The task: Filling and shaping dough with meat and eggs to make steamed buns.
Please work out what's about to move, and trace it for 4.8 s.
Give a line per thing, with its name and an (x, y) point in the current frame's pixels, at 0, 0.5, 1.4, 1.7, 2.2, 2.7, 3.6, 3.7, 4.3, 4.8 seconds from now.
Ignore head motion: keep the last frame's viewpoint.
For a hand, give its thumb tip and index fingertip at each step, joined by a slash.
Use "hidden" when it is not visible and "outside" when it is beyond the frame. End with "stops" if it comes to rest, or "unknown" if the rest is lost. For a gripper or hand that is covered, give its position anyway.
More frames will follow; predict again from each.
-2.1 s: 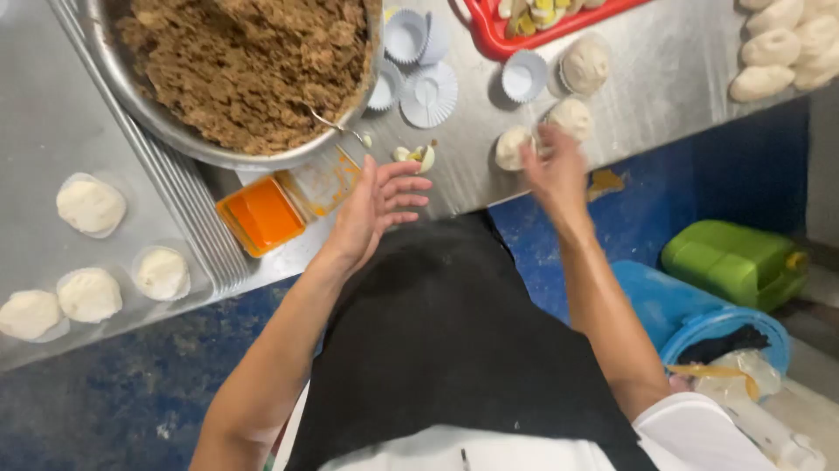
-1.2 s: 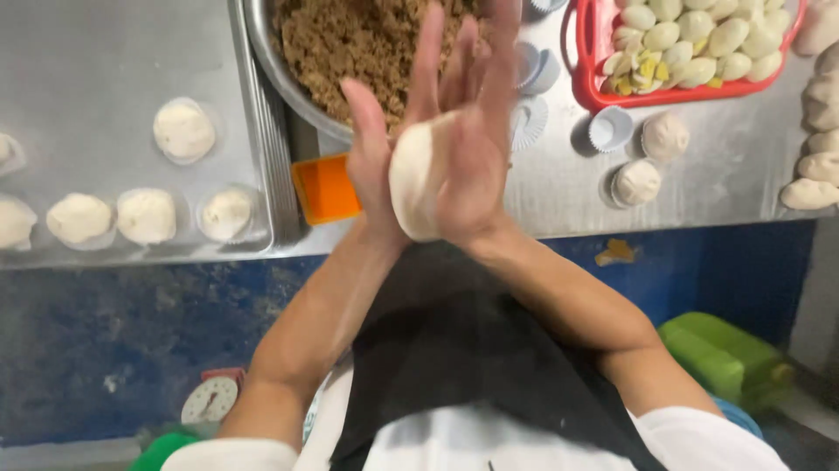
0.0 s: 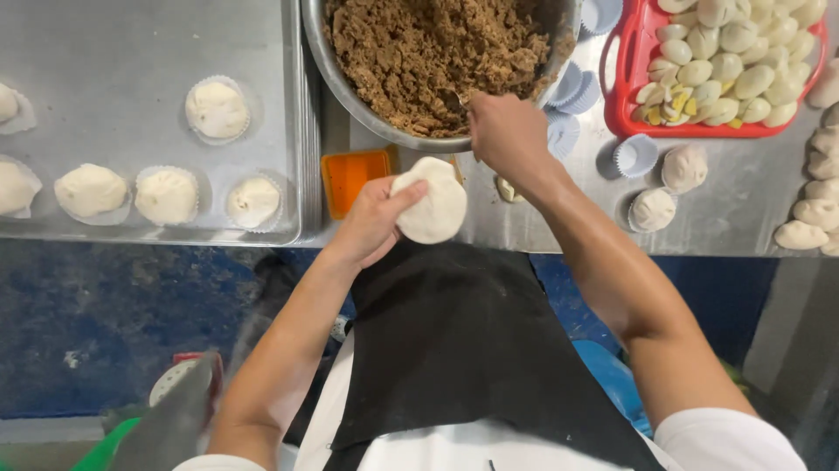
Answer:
dough piece shaped into a filled bun: (430, 201) (352, 140) (391, 87) (360, 111) (416, 105) (420, 102) (418, 111) stops
metal spoon: (463, 101) (459, 90) (453, 69) (456, 73) (460, 78) (446, 110) (471, 104) (458, 108) (464, 102) (459, 108)
left hand: (422, 186)/(440, 186) (346, 129)/(353, 117) (372, 71)/(390, 59) (354, 113)/(357, 85) (410, 99)/(418, 79) (421, 81)/(423, 70) (424, 100)/(422, 81) stops
right hand: (471, 113)/(481, 117) (438, 91)/(427, 91) (473, 108)/(462, 81) (465, 96)/(452, 88) (483, 107)/(472, 102) (456, 142)/(453, 114) (500, 139)/(494, 118) (487, 147)/(481, 125) (488, 141)/(484, 120) (488, 150)/(486, 124)

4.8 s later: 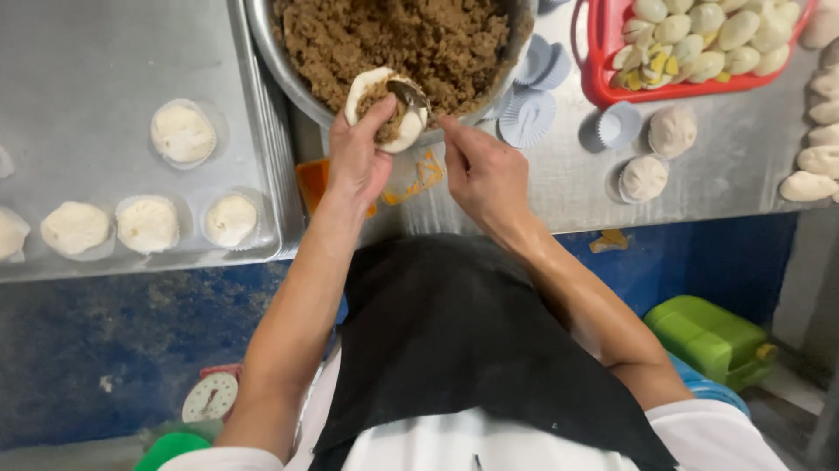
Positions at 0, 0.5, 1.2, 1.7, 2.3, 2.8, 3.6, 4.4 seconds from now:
dough piece shaped into a filled bun: (387, 110) (384, 124) (436, 148) (432, 167) (462, 179) (458, 195) (489, 183) (464, 172)
metal spoon: (419, 102) (444, 100) (430, 92) stops
sliced boiled egg: hidden hidden hidden hidden (521, 170) (537, 161) (533, 168) (531, 168)
left hand: (389, 101)/(385, 80) (386, 115)/(381, 94) (442, 158)/(439, 123) (440, 175)/(431, 139) (471, 189)/(467, 151) (468, 205)/(465, 173) (496, 175)/(501, 162) (469, 168)/(474, 141)
right hand: (449, 143)/(442, 117) (454, 127)/(454, 92) unknown

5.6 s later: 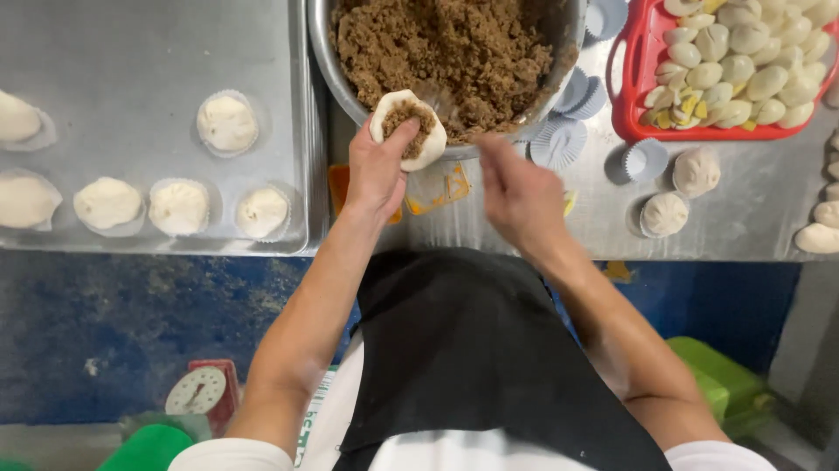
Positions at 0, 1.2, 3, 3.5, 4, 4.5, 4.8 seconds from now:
dough piece shaped into a filled bun: (408, 130) (414, 138) (438, 146) (447, 156) (466, 175) (478, 181) (467, 178)
metal spoon: (456, 120) (477, 129) (525, 134) stops
boiled egg wedge: (569, 203) (569, 203) (569, 203) (569, 203) (579, 205) (502, 180) (480, 180)
left hand: (414, 121)/(411, 102) (423, 129)/(419, 105) (426, 139)/(432, 115) (440, 149)/(448, 125) (450, 155)/(471, 142) (469, 167)/(487, 151) (476, 177)/(480, 148)
right hand: (481, 159)/(475, 144) (498, 164)/(495, 149) unknown

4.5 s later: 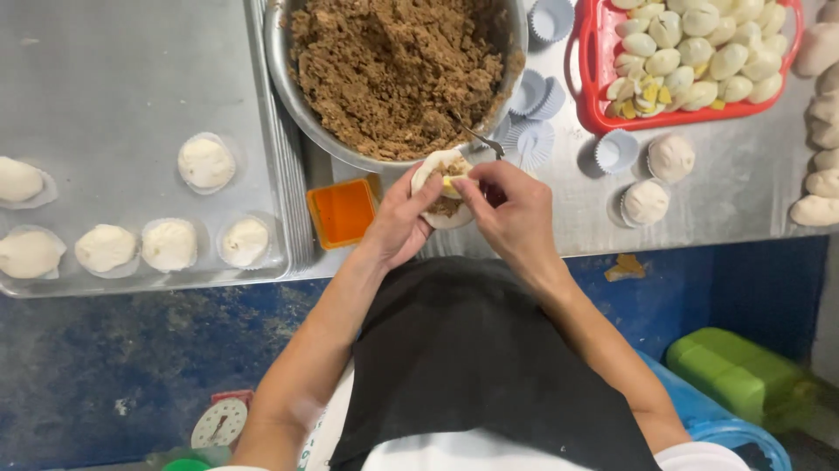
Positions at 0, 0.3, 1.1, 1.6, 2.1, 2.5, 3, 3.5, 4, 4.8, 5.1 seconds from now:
dough piece shaped into a filled bun: (444, 188) (433, 187) (420, 174) (431, 163) (432, 164) (449, 174) (477, 185) (467, 195) (447, 182) (439, 161) (449, 175)
boiled egg wedge: (451, 184) (428, 188) (403, 178) (415, 168) (419, 170) (437, 179) (471, 185) hidden hidden hidden hidden
left hand: (432, 176)/(451, 159) (439, 185)/(443, 157) (420, 176)/(422, 135) (430, 172)/(426, 129) (435, 178)/(427, 138) (453, 187)/(452, 144) (477, 196)/(480, 153) (472, 201)/(491, 167) (442, 189)/(445, 118) (414, 164)/(427, 142) (422, 173)/(438, 148)
right hand: (461, 182)/(471, 176) (454, 205)/(455, 187) (475, 171)/(475, 158) (478, 179)/(478, 173) (468, 180)/(476, 170) (482, 185)/(490, 171) (506, 198)/(517, 176) (492, 200)/(492, 174) (470, 197)/(467, 172) (450, 185)/(459, 162) (451, 188)/(457, 160)

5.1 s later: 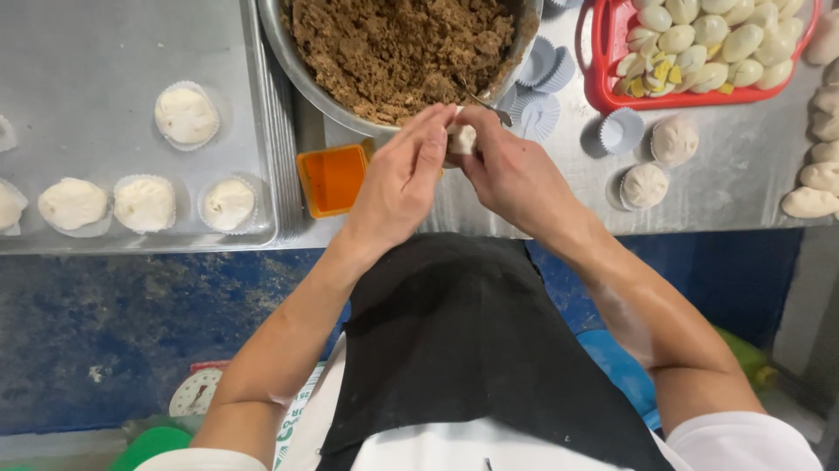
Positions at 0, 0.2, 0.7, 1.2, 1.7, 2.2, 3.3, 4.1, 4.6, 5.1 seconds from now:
dough piece shaped into a filled bun: (458, 140) (436, 149) (439, 163) (440, 174) (446, 168) (471, 186) (539, 169) (581, 191) (583, 220) (284, 129)
pleated bun in paper liner: (644, 186) (644, 186) (644, 186) (644, 186) (644, 186) (644, 186) (644, 186) (660, 167) (671, 182) (501, 120)
pleated bun in paper liner: (674, 141) (674, 141) (674, 141) (674, 141) (674, 141) (674, 141) (674, 141) (684, 137) (709, 149) (470, 58)
left hand: (431, 134)/(448, 110) (389, 160)/(422, 115) (409, 152)/(447, 141) (410, 137)/(459, 142) (416, 143)/(463, 143) (441, 149)/(485, 163) (519, 110)/(539, 130) (582, 233)/(576, 215) (587, 240)/(569, 235) (209, 131)/(269, 148)
right hand: (458, 155)/(466, 125) (457, 159)/(462, 143) (459, 174)/(465, 143) (459, 185)/(464, 153) (470, 178)/(476, 158) (493, 206)/(502, 177) (549, 173)/(546, 149) (644, 153)/(721, 146) (712, 147)/(712, 140) (476, 90)/(478, 36)

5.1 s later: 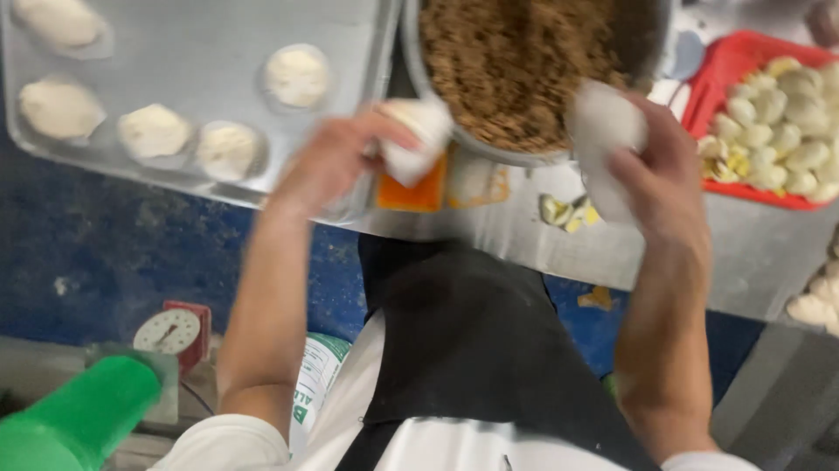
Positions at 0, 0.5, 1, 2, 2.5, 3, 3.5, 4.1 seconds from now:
dough piece shaped into a filled bun: (414, 133) (147, 50) (152, 55) (152, 55) (152, 55) (152, 55) hidden hidden
pleated bun in paper liner: (613, 183) (217, 22) (233, 0) (326, 26) (315, 36) stops
pleated bun in paper liner: (606, 120) (451, 35) outside outside stops
white bun in paper liner: (298, 76) (298, 76) (298, 76) (298, 76) (295, 93) (308, 99) stops
left hand: (368, 125)/(403, 151) (150, 43)/(167, 55) (227, 9)/(252, 18) (338, 60)/(341, 58) (319, 128)/(313, 116) (477, 151)/(481, 120) (585, 221)/(589, 186) (593, 309)/(600, 280)
right hand: (609, 153)/(623, 105) (234, 36)/outside outside unknown

